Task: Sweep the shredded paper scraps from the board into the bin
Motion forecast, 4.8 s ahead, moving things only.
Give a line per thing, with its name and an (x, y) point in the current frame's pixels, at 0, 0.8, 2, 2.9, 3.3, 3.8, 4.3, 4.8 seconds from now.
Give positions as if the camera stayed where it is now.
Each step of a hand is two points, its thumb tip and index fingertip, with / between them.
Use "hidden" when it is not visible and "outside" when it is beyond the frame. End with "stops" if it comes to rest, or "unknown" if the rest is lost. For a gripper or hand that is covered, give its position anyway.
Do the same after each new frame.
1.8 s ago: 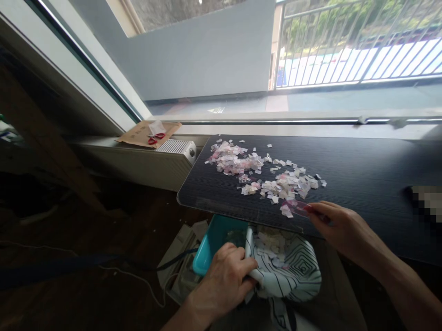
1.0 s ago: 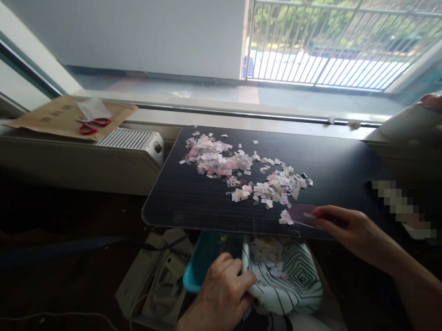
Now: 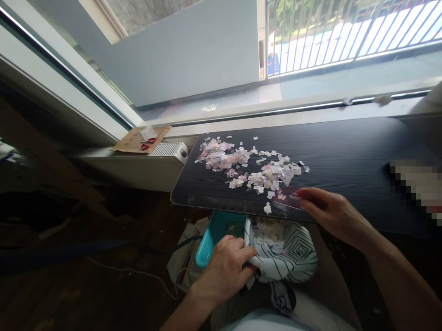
pink transparent plastic protractor: (289, 200) (295, 203) (288, 203) (282, 201) (287, 200) (278, 190) (285, 193) (275, 198)
right hand: (301, 203)/(293, 198) (306, 202)/(301, 199) (301, 203)/(295, 199) (296, 207)/(290, 205) (301, 212)/(295, 209) (291, 195)/(285, 191) (294, 198)/(288, 193) (288, 202)/(282, 197)

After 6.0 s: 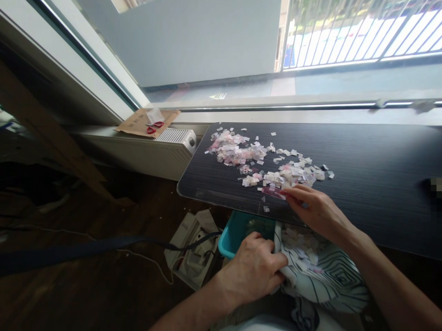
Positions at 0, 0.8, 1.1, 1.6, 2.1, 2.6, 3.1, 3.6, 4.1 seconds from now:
pink transparent plastic protractor: (274, 192) (272, 217) (272, 189) (283, 198) (304, 196) (306, 204) (304, 204) (307, 202) (289, 204)
white bin with black geometric pattern: (319, 269) (320, 275) (304, 259) (290, 254) (291, 251) (292, 251) (292, 251) (291, 250) (283, 248)
teal plastic bin: (244, 234) (244, 234) (234, 231) (226, 230) (227, 229) (228, 229) (228, 229) (227, 229) (221, 229)
left hand: (284, 276)/(279, 269) (285, 276)/(279, 270) (270, 269)/(266, 265) (262, 263)/(258, 261) (262, 261)/(259, 260) (263, 261)/(260, 260) (263, 261)/(260, 261) (262, 259)/(259, 260) (256, 261)/(254, 260)
right hand: (290, 200)/(279, 196) (294, 219)/(282, 216) (287, 195)/(276, 192) (298, 199)/(287, 195) (321, 206)/(309, 200) (324, 212)/(315, 207) (322, 211)/(315, 207) (322, 211)/(315, 207) (303, 207)/(295, 205)

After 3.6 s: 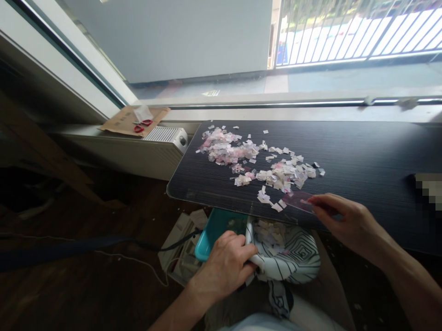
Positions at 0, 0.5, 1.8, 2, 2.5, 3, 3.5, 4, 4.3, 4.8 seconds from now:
pink transparent plastic protractor: (298, 200) (281, 203) (266, 200) (278, 188) (278, 189) (278, 215) (275, 217) (264, 201) (259, 208) (260, 213)
white bin with black geometric pattern: (283, 249) (276, 247) (282, 251) (283, 251) (282, 250) (280, 249) (280, 249) (302, 264) (304, 267) (298, 264)
teal plastic bin: (220, 231) (213, 231) (218, 232) (219, 232) (218, 232) (216, 231) (216, 231) (232, 232) (232, 232) (229, 231)
left hand: (255, 259)/(252, 260) (249, 262)/(247, 260) (255, 263)/(251, 261) (255, 263)/(251, 262) (252, 262)/(250, 261) (252, 260)/(249, 260) (253, 261)/(249, 260) (267, 269)/(263, 264) (269, 271)/(266, 265) (267, 268)/(263, 262)
right hand: (313, 209)/(306, 205) (294, 205)/(287, 203) (283, 203)/(276, 202) (291, 195)/(283, 192) (295, 198)/(287, 193) (297, 217)/(286, 215) (295, 219)/(284, 215) (282, 209)/(271, 206) (275, 217)/(264, 215) (279, 220)/(269, 219)

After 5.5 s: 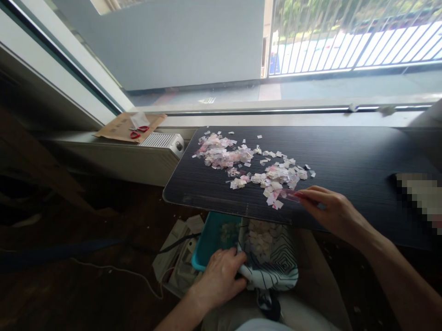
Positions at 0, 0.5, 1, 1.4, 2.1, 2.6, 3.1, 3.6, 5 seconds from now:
pink transparent plastic protractor: (285, 195) (304, 194) (309, 193) (293, 199) (290, 200) (290, 207) (283, 206) (293, 200) (290, 191)
white bin with black geometric pattern: (269, 255) (273, 255) (281, 258) (282, 256) (281, 256) (280, 255) (281, 255) (301, 267) (279, 254)
teal plastic bin: (218, 238) (217, 236) (220, 235) (220, 235) (218, 235) (217, 235) (218, 235) (233, 236) (216, 234)
left hand: (240, 279)/(243, 270) (247, 270)/(243, 270) (253, 269)/(250, 269) (254, 270)/(249, 268) (252, 270)/(248, 269) (251, 269)/(247, 269) (252, 270)/(248, 268) (266, 279)/(262, 272) (251, 269)/(247, 267)
right hand: (304, 200)/(296, 196) (318, 202)/(312, 198) (323, 202)/(316, 198) (309, 206)/(301, 205) (305, 205)/(296, 204) (301, 209)/(293, 208) (301, 215)/(292, 212) (309, 205)/(301, 202) (304, 200)/(296, 198)

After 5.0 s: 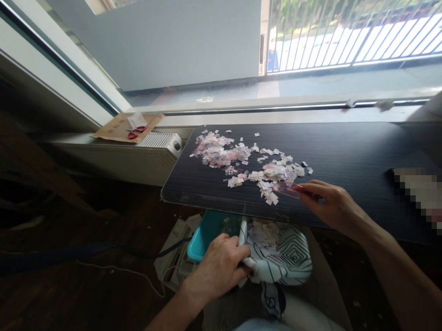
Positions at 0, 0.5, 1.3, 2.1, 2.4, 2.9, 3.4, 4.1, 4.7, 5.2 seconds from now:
pink transparent plastic protractor: (287, 188) (288, 186) (292, 190) (281, 188) (281, 185) (277, 187) (273, 183) (267, 189) (260, 192) (244, 213)
white bin with black geometric pattern: (276, 251) (280, 254) (276, 251) (278, 252) (278, 253) (283, 256) (288, 257) (293, 260) (298, 262) (298, 267)
teal plastic bin: (214, 233) (216, 233) (215, 234) (216, 234) (216, 233) (219, 234) (222, 234) (225, 234) stops
left hand: (249, 267)/(245, 265) (250, 267)/(247, 265) (249, 266)/(246, 264) (251, 267)/(246, 266) (251, 268)/(247, 265) (252, 269)/(249, 265) (256, 272)/(252, 266) (259, 276)/(255, 267) (265, 279)/(260, 268) (265, 278)/(259, 267)
right hand: (300, 197)/(293, 195) (299, 191)/(294, 189) (302, 196)/(295, 195) (299, 195)/(293, 193) (295, 191)/(289, 189) (289, 191)/(281, 190) (282, 189)/(275, 189) (279, 193)/(272, 194) (271, 200)/(264, 201) (260, 211)/(253, 214)

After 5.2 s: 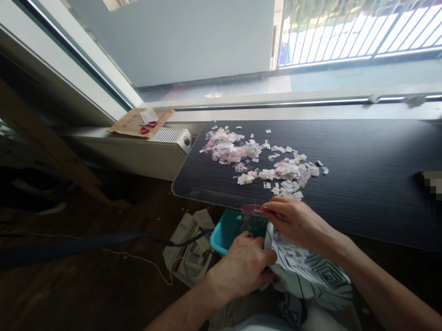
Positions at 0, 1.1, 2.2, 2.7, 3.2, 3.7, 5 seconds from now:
pink transparent plastic protractor: (254, 211) (318, 187) (319, 186) (312, 190) (310, 185) (301, 185) (304, 202)
white bin with black geometric pattern: (309, 268) (295, 257) (298, 257) (299, 257) (299, 257) (293, 253) (295, 251)
left hand: (273, 277)/(268, 265) (264, 266)/(259, 265) (266, 267)/(261, 265) (265, 266)/(261, 264) (266, 266)/(262, 265) (262, 262)/(258, 260) (263, 260)/(259, 257)
right hand: (271, 209)/(263, 212) (328, 193)/(322, 189) (331, 196)/(325, 193) (328, 198)/(321, 196) (326, 197)/(318, 194) (318, 195)/(309, 192) (322, 212)/(310, 207)

